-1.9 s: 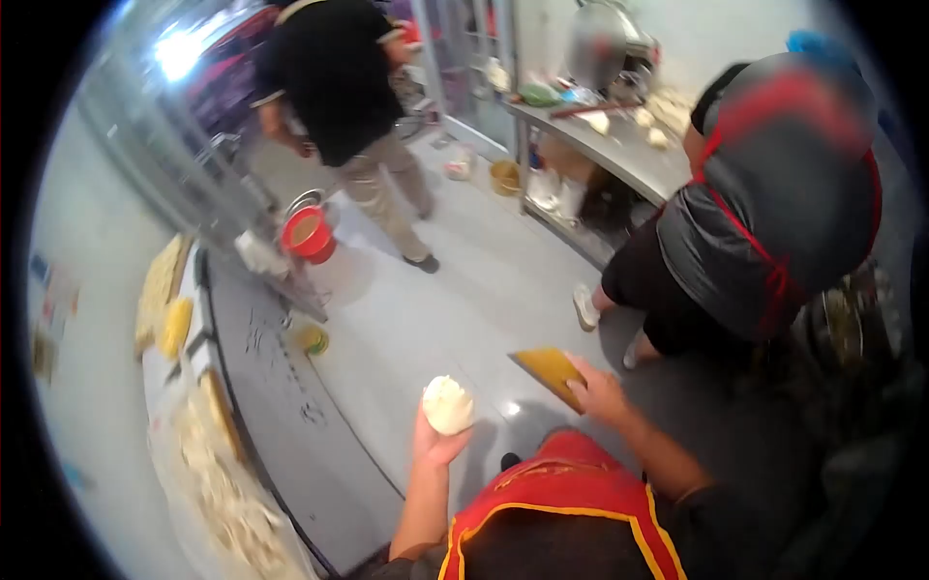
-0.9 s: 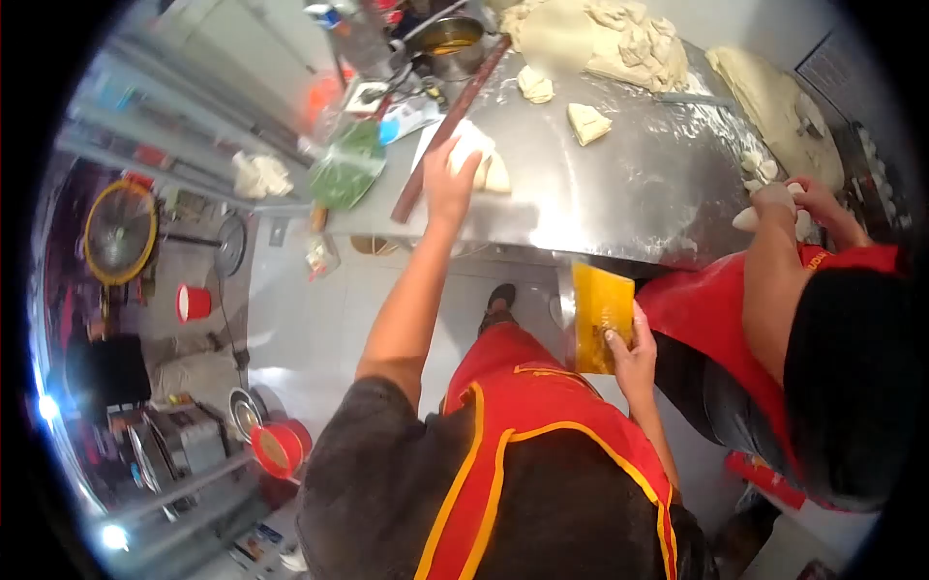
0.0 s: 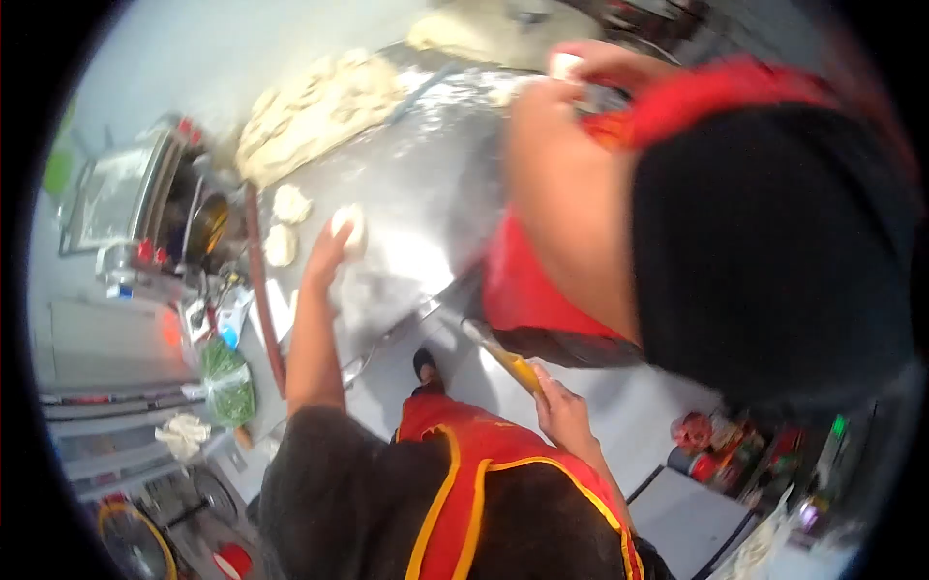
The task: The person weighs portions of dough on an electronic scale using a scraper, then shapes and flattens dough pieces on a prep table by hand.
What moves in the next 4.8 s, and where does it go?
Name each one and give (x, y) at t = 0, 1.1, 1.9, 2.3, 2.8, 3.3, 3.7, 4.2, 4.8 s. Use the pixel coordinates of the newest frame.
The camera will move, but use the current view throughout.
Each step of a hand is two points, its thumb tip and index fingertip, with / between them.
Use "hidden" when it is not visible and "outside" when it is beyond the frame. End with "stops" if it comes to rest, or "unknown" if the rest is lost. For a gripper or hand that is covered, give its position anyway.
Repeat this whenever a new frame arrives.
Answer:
yellow dough scraper: (508, 362) (677, 507) (756, 452) (765, 436) (800, 460) (815, 469) (824, 464) (839, 461) (854, 449)
dough piece: (350, 228) (783, 404) (843, 458) (831, 465) (849, 441) (851, 436) (856, 432) (841, 453) (841, 455)
left hand: (353, 227)/(353, 223) (793, 398)/(788, 407) (846, 458)/(845, 455) (838, 461)/(836, 464) (851, 436)/(851, 439) (856, 440)/(853, 445) (865, 432)/(861, 440) (847, 456)/(842, 460) (844, 457)/(845, 459)
right hand: (541, 398)/(538, 368) (679, 508)/(678, 512) (757, 453)/(752, 461) (765, 440)/(760, 447) (801, 461)/(799, 465) (818, 470)/(812, 474) (827, 463)/(822, 471) (838, 458)/(839, 466) (845, 454)/(855, 451)

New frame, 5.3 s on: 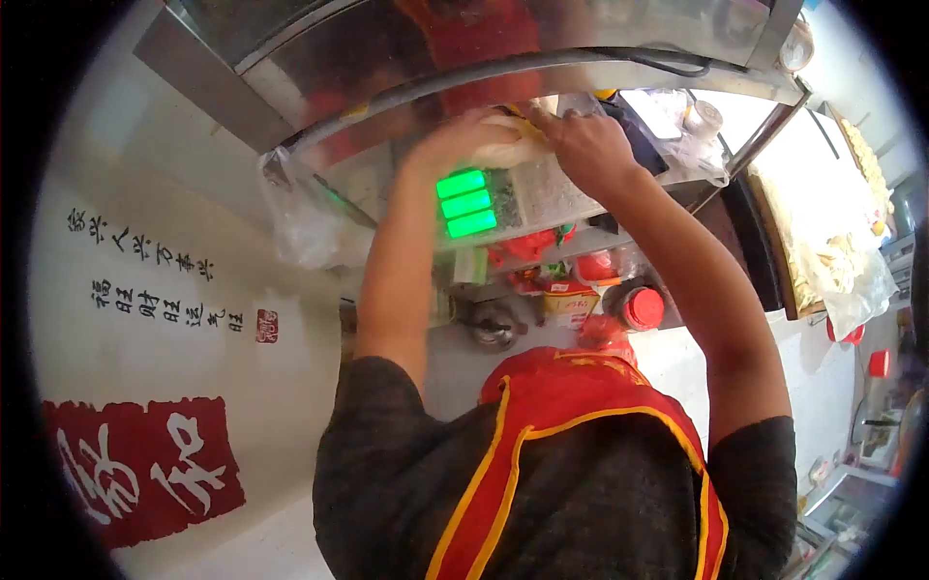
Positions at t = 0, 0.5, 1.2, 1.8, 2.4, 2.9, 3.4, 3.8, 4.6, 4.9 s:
yellow dough scraper: (528, 122) (535, 117) (697, 247) (690, 411) (646, 467) (658, 436) (687, 365) (692, 349) (703, 310) (694, 275)
dough piece: (502, 145) (419, 181) (458, 237) (570, 389) (582, 397) (591, 403) (517, 134) (514, 129) (433, 134) (453, 130)
small dough scrap: hidden hidden hidden (619, 360) (583, 374) (607, 378) hidden hidden hidden hidden
left hand: (514, 125)/(511, 117) (388, 156)/(420, 153) (436, 194)/(467, 215) (582, 380)/(583, 378) (582, 377)/(578, 378) (597, 392)/(605, 380) (523, 123)/(510, 102) (536, 106)/(525, 87) (404, 92)/(430, 83) (443, 103)/(457, 98)
right hand: (568, 139)/(525, 98) (607, 163)/(558, 117) (709, 270)/(725, 229) (692, 427)/(711, 406) (649, 476)/(665, 468) (663, 448)/(677, 437) (691, 384)/(715, 361) (698, 367)/(722, 343) (710, 329)/(731, 302) (701, 299)/(725, 264)

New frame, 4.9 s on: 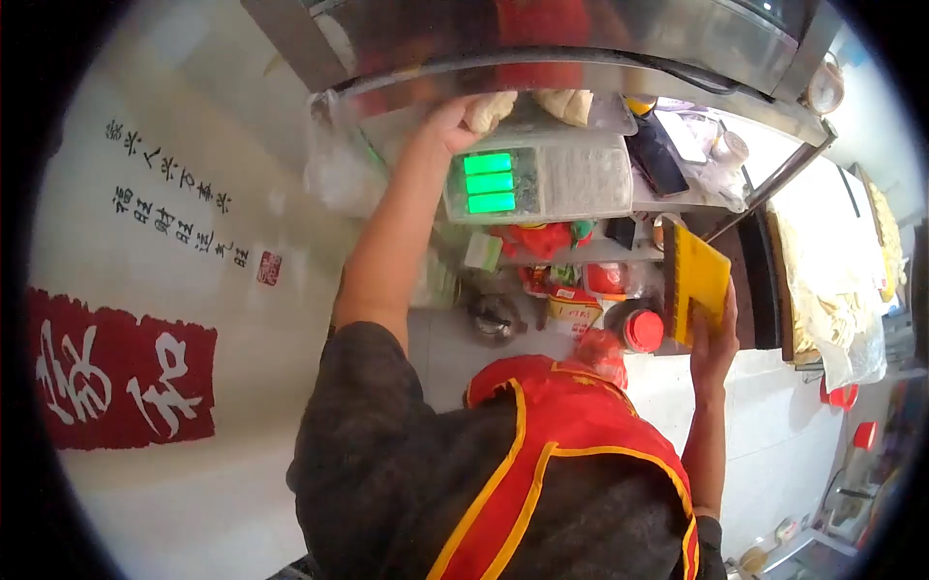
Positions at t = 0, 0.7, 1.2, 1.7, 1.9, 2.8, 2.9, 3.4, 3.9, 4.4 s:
yellow dough scraper: (697, 284) (592, 117) (573, 107) (565, 103) (594, 142) (730, 336) (735, 367) (767, 478) (812, 504) (882, 400)
dough piece: (491, 110) (551, 117) (530, 127) (470, 129) (459, 121) (587, 100) (573, 98) (671, 288) (879, 389) (864, 325)
left hand: (486, 84)/(500, 83) (565, 96)/(567, 94) (528, 107)/(536, 104) (464, 99)/(477, 101) (445, 83)/(463, 79) (607, 106)/(601, 86) (584, 90)/(578, 81) (695, 258)/(696, 250) (896, 379)/(891, 378) (874, 331)/(873, 320)
right hand: (700, 309)/(728, 277) (625, 166)/(614, 111) (600, 145)/(573, 92) (622, 165)/(584, 113) (643, 205)/(617, 153) (713, 380)/(743, 355) (717, 404)/(748, 386) (754, 499)/(775, 491) (805, 521)/(809, 513) (883, 418)/(885, 411)

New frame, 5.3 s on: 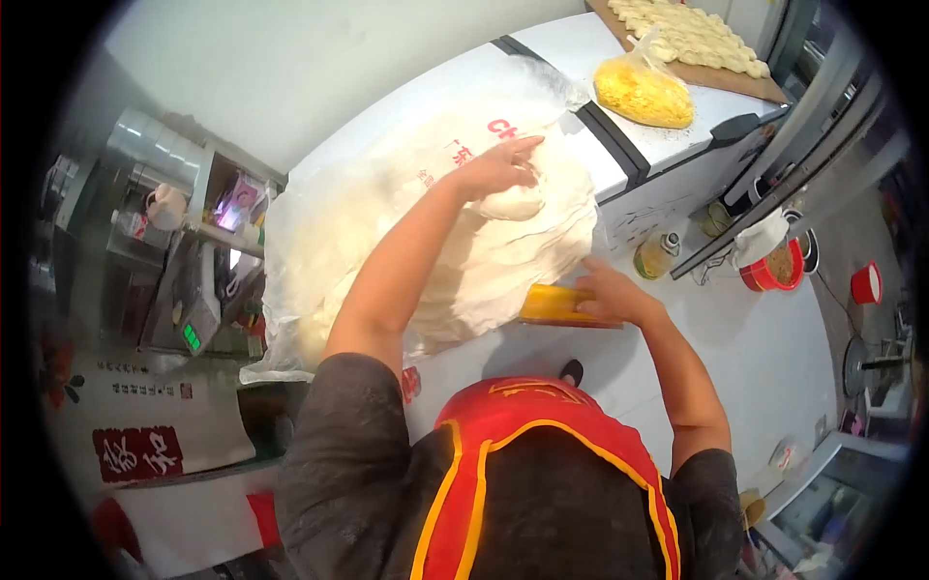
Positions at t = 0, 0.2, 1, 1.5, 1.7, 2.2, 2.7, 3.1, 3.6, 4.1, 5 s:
yellow dough scraper: (566, 306) (574, 292) (539, 237) (566, 195) (553, 221) (465, 220) (441, 199) (442, 192) outside outside (588, 83)
dough piece: (508, 202) (486, 211) (536, 335) (433, 385) (414, 360) (378, 308) (355, 313) (358, 309) (341, 244) hidden hidden
cream cloth: (511, 254) (509, 251) (510, 278) (489, 292) (424, 293) (426, 283) (429, 281) (431, 278) (441, 209) (434, 209) (428, 251)
left hand: (532, 178)/(536, 145) (506, 189)/(507, 153) (538, 315)/(531, 294) (440, 359)/(439, 354) (286, 293)/(279, 283) (369, 285)/(364, 283) (343, 288)/(348, 286) (341, 283)/(344, 283) (325, 225)/(322, 232) (309, 192)/(301, 196) (314, 236)/(313, 236)
right hand: (585, 309)/(579, 292) (599, 297)/(593, 278) (564, 227)/(547, 214) (586, 198)/(571, 193) (575, 222)/(559, 213) (486, 194)/(476, 200) (450, 183)/(450, 186) (451, 167)/(450, 169) outside (599, 1)/outside (619, 82)/(610, 80)

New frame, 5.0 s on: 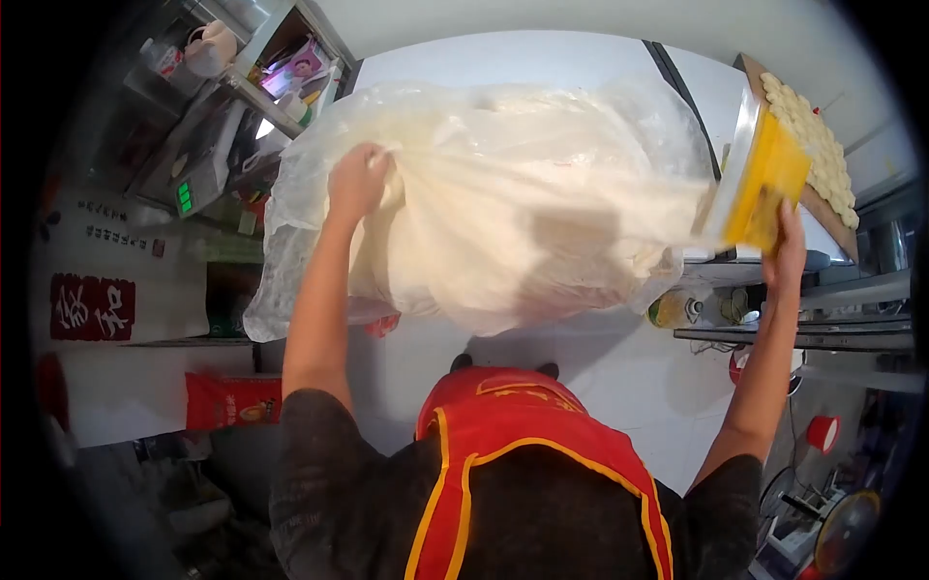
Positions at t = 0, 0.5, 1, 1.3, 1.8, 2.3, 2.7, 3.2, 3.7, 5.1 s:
yellow dough scraper: (756, 177) (709, 174) (731, 276) (728, 327) (637, 541) outside outside outside outside (307, 461)
dough piece: hidden (397, 175) (362, 273) (504, 339) (666, 424) (593, 574) outside outside outside hidden
dough piece: hidden hidden hidden hidden hidden outside outside outside outside (289, 487)
cream cloth: (508, 235) (520, 207) (501, 203) stops
left hand: (383, 156)/(379, 153) (397, 142)/(391, 126) (340, 224)/(374, 230) (492, 293)/(530, 311) (690, 393)/(691, 423) outside outside outside outside (273, 491)/(279, 480)
right hand: (785, 202)/(774, 188) (740, 174)/(729, 170) (756, 294)/(747, 278) (745, 354)/(739, 337) (635, 563)/(640, 550) outside outside outside outside (312, 461)/(315, 451)

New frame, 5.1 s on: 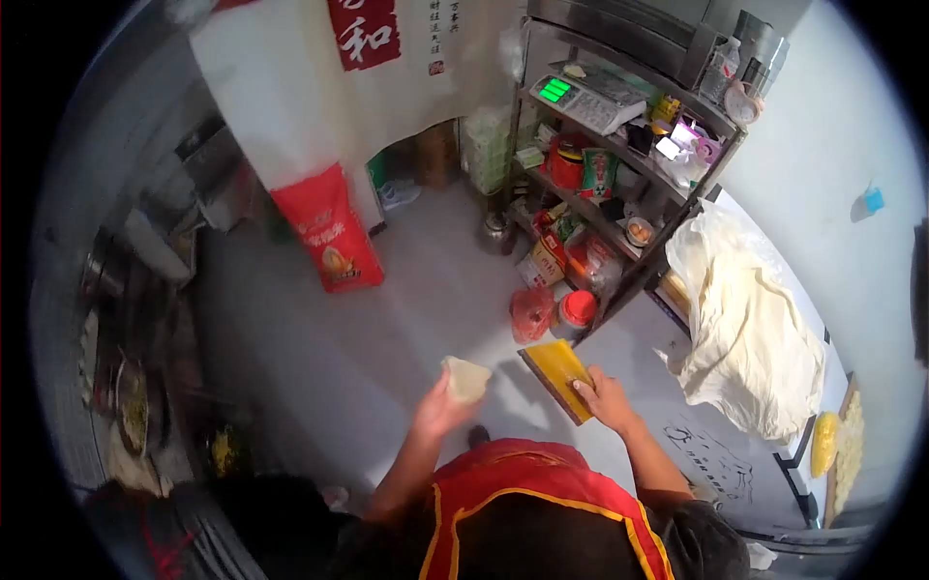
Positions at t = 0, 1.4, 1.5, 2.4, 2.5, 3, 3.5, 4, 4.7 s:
yellow dough scraper: (559, 380) (602, 174) (603, 172) (619, 147) (623, 140) (609, 102) (592, 61) stops
dough piece: (466, 380) (571, 85) (574, 77) (578, 68) (581, 70) (596, 80) (594, 82) (587, 78) (535, 74)
left hand: (441, 365)/(470, 364) (595, 78)/(597, 69) (585, 70)/(588, 62) (579, 50)/(587, 58) (580, 51)/(590, 60) (601, 75)/(601, 77) (596, 78)/(596, 76) (586, 74)/(587, 74) (532, 57)/(542, 65)
right hand: (578, 386)/(590, 381) (606, 177)/(609, 183) (607, 174)/(609, 179) (620, 148)/(623, 155) (623, 142)/(627, 148) (612, 105)/(618, 106) (597, 82)/(596, 60) stops

